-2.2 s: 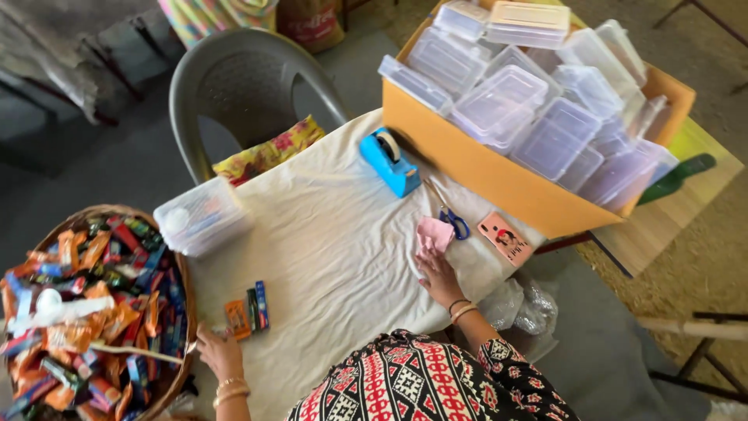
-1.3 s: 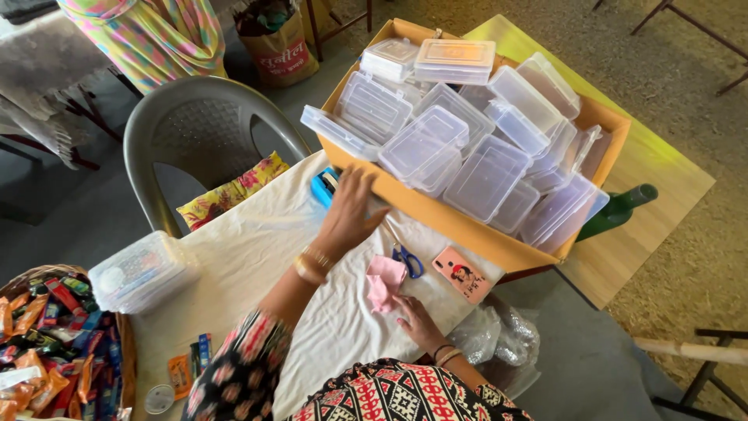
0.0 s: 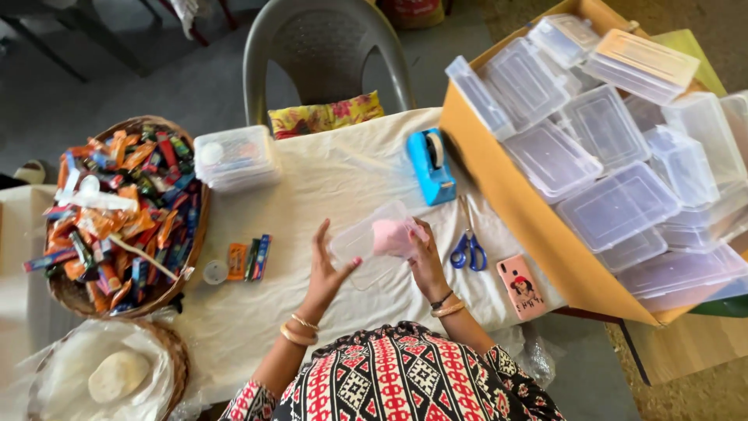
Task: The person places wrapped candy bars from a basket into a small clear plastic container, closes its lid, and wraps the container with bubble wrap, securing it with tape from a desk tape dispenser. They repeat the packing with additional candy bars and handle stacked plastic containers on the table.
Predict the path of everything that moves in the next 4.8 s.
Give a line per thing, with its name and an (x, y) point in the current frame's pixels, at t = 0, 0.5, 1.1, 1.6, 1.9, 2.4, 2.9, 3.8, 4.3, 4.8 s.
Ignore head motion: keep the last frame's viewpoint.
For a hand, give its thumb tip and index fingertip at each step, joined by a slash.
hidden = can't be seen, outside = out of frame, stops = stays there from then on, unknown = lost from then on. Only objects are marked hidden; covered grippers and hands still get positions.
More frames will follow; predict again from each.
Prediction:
clear plastic container with hinged lid: (374, 243) (356, 242) (350, 248) (352, 259) (337, 273) (331, 275) (340, 253) (330, 254) stops
pink cloth: (395, 237) (319, 243) (345, 249) (376, 252) (413, 251) (419, 259) stops
round white stone: (118, 375) (118, 375) (118, 375) (118, 375) (118, 375) (118, 375) (118, 375) (135, 370) outside (95, 411)
small clear plastic bag: hidden hidden hidden hidden hidden hidden hidden hidden (128, 346) (101, 365)
left hand: (365, 264)/(329, 223) (338, 270)/(331, 248) (330, 275)/(319, 250) (330, 278)/(322, 257) (321, 285)/(313, 266) (321, 310)/(313, 271) (296, 312)/(293, 292) (171, 366)/(125, 357) (114, 408)/outside (140, 393)/(81, 413)
right hand: (415, 234)/(410, 220) (329, 288)/(323, 258) (357, 251)/(344, 242) (394, 255)/(387, 250) (424, 264)/(426, 252) (358, 296)/(360, 263) (365, 265)/(371, 247) (159, 347)/(143, 338) (155, 323)/(155, 316) (152, 345)/(115, 353)

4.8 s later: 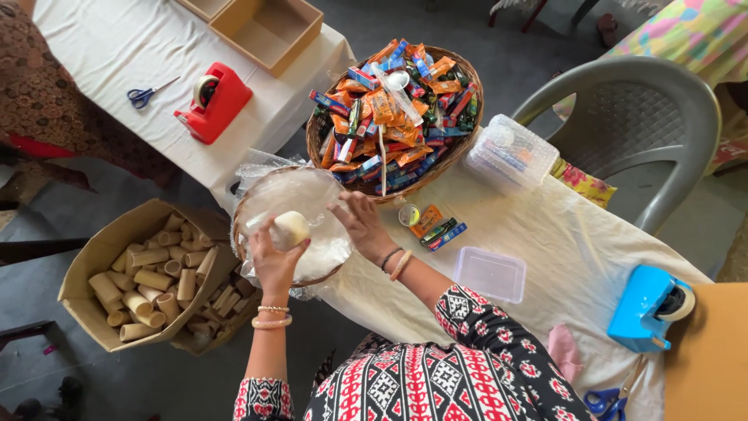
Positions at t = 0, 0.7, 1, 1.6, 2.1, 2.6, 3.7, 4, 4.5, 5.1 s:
clear plastic container with hinged lid: (490, 275) (490, 275) (490, 275) (490, 275) (490, 275) (490, 275) (525, 277) (542, 277) stops
round white stone: (289, 229) (310, 247) (317, 231) (315, 239) stops
small clear plastic bag: (313, 201) (289, 198) (364, 159) (471, 268) (490, 291) (487, 287) (430, 293) (444, 286) (453, 294) (452, 291)
left hand: (308, 241)/(272, 218) (329, 264)/(305, 233) (333, 248)/(314, 215) (464, 288)/(451, 243) (466, 277)/(466, 257) (471, 276)/(469, 258) (429, 285)/(422, 281) (445, 264)/(449, 254) (441, 299)/(470, 286) (447, 302)/(457, 301)
right hand: (347, 219)/(329, 204) (304, 201)/(303, 200) (394, 181)/(396, 171) (496, 292)/(502, 286) (534, 315)/(535, 308) (508, 306)/(515, 297) (496, 294)/(503, 265) (506, 290)/(509, 269) (471, 290)/(474, 280) (447, 235)/(443, 227)

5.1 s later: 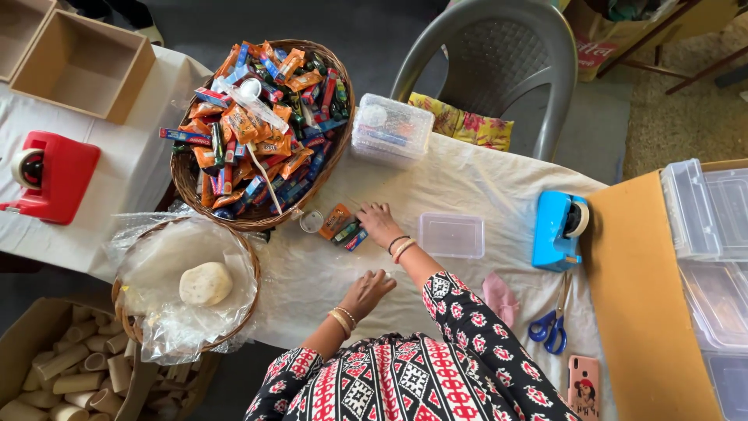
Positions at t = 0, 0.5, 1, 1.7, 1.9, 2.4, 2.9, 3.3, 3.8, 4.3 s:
small clear plastic bag: (383, 276) (386, 284) (397, 288) (401, 286) (406, 283) (401, 280) (378, 274) (377, 272) (372, 269) (388, 269)
small dark green bottle: (346, 232) (412, 247) (422, 283) (433, 283) (426, 283) (417, 283) (387, 291) (377, 281) stops
small blue and red box: (356, 239) (356, 239) (356, 239) (356, 239) (356, 239) (356, 239) (356, 239) (356, 239) (414, 235) (428, 273)
left hand: (382, 289)/(391, 284) (379, 275)/(385, 265) (392, 269)/(398, 258) (393, 270)/(407, 254) (397, 272)/(412, 255) (399, 269)/(407, 253) (353, 279)/(352, 260) (353, 279)/(350, 259) (360, 278)/(355, 259) (387, 272)/(383, 266)
right hand: (362, 223)/(355, 216) (424, 253)/(426, 249) (428, 283)/(431, 275) (429, 274)/(432, 272) (418, 266)/(422, 267) (405, 270)/(404, 269) (388, 281)/(392, 277) (397, 235)/(397, 225) (423, 246)/(426, 235) (435, 282)/(437, 270)

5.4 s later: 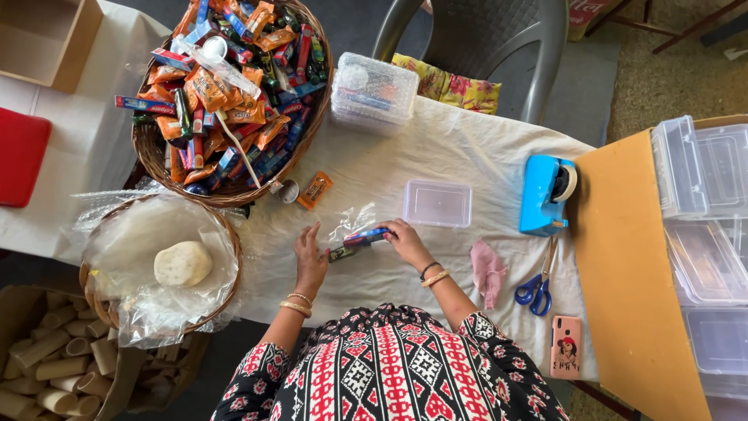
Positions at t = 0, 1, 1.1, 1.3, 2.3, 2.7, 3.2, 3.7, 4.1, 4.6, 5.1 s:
small blue and red box: (367, 236) (350, 238) (351, 238) (343, 238) (343, 238) (343, 238) (345, 235) (351, 237) (344, 238) stops
small orange packet: (314, 189) (314, 189) (318, 190) (321, 185) (400, 238) (365, 221) (349, 222) stops
small round jar: (288, 191) (288, 191) (288, 191) (288, 191) (288, 191) (288, 191) (288, 191) (288, 191) (294, 198) (378, 241) (405, 243)
left hand: (326, 252)/(319, 224) (325, 224)/(322, 210) (322, 217)/(322, 199) (316, 209)/(321, 181) (377, 246)/(382, 240) (372, 254)/(379, 246) (331, 249)/(314, 223) (335, 240)/(329, 214) (294, 219)/(306, 192) (380, 253)/(378, 231) (379, 251)/(387, 241)
right hand: (383, 235)/(377, 226) (371, 230)/(377, 227) (374, 230)/(380, 223) (382, 234)/(390, 221) (411, 238)/(411, 234) (377, 229)/(379, 215) (370, 224)/(365, 212) (368, 235)/(373, 216) (383, 232)/(390, 222) (391, 245)/(383, 230) (408, 244)/(409, 233)

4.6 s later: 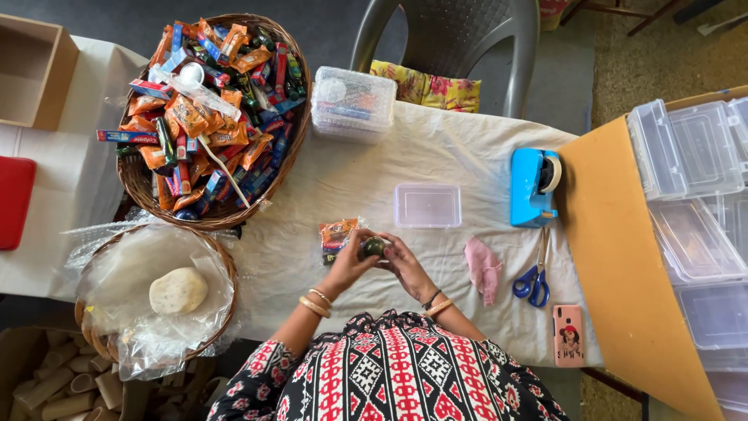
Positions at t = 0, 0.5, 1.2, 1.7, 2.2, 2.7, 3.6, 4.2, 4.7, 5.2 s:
clear plastic container with hinged lid: (428, 206) (428, 206) (428, 206) (428, 206) (428, 206) (428, 206) (433, 206) (443, 215) (425, 218) (439, 216)
pink cloth: (483, 269) (483, 269) (483, 269) (483, 269) (483, 269) (483, 269) (483, 269) (440, 206) (459, 195) (472, 243)
small clear plastic bag: (340, 240) (343, 239) (344, 241) (346, 240) (348, 242) (353, 236) (382, 232) stops
small dark green bottle: (331, 257) (331, 257) (331, 257) (360, 254) (361, 256) (375, 252) hidden hidden (461, 247) (461, 247)
small blue and red box: (333, 247) (333, 247) (333, 247) (355, 245) (361, 247) (378, 241) (451, 235) stops
small round jar: (373, 247) (401, 246) (359, 232) (356, 230) (352, 229) (359, 226) (373, 223) stops
left hand: (377, 258)/(374, 236) (377, 256)/(384, 245) (373, 265)/(380, 257) (346, 260)/(349, 247) (358, 263)/(352, 232) (364, 261)/(360, 224) (408, 238)/(416, 219) (403, 220)/(398, 197) (400, 223)/(396, 201) (409, 223)/(403, 204)
right hand: (388, 249)/(379, 235) (405, 246)/(406, 235) (372, 233)/(375, 226) (362, 237)/(372, 228) (389, 230)/(383, 226) (427, 229)/(440, 221) (440, 240)/(451, 219) (426, 216)/(429, 196) (445, 202)/(454, 184) (470, 223)/(456, 221)

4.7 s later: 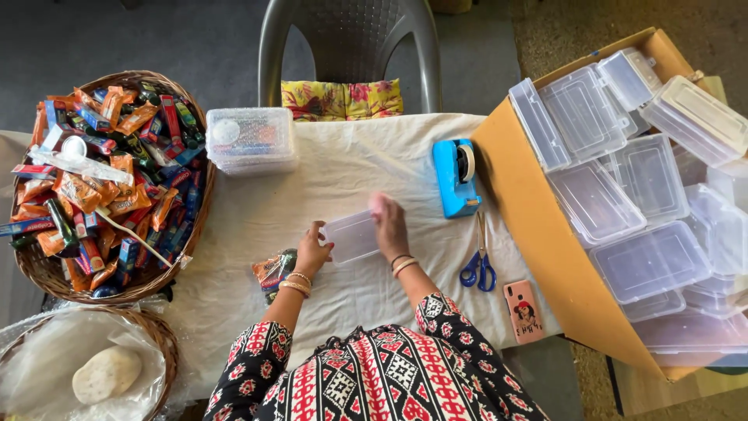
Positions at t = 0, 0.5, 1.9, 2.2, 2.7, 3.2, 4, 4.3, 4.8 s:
clear plastic container with hinged lid: (353, 235) (369, 228) (353, 223) (355, 222) (352, 215) (347, 220) (351, 217) (353, 211) (352, 218)
pink cloth: (378, 206) (406, 248) (420, 255) stops
small clear plastic bag: (275, 274) (275, 274) (275, 274) (275, 274) (275, 274) (278, 274) (303, 253) (340, 221) (345, 221)
small dark green bottle: (273, 292) (273, 292) (273, 292) (273, 292) (273, 292) (270, 289) (279, 259) (322, 224) (335, 230)
small blue and red box: (272, 282) (272, 282) (272, 282) (272, 282) (272, 282) (273, 278) (286, 251) (326, 216) (335, 222)
small orange packet: (265, 269) (265, 269) (265, 269) (265, 269) (265, 269) (256, 264) (293, 254) (309, 234) (330, 208)
small round jar: (289, 258) (289, 258) hidden hidden hidden (292, 259) (314, 247) (331, 234) (355, 217)
left hand: (333, 244)/(325, 223) (339, 243)/(331, 225) (325, 197)/(313, 192) (339, 211)/(328, 193) (313, 233)/(311, 217) (302, 254)/(296, 242) (325, 235)/(322, 231) (358, 204)/(357, 192) (342, 233)/(346, 205)
right hand: (371, 214)/(377, 194) (406, 228)/(393, 228) (378, 251)/(388, 237) (386, 247)/(390, 237) (377, 220)/(380, 190) (372, 226)/(371, 200) (326, 264)/(328, 233) (357, 224)/(358, 208) (360, 232)/(365, 222)

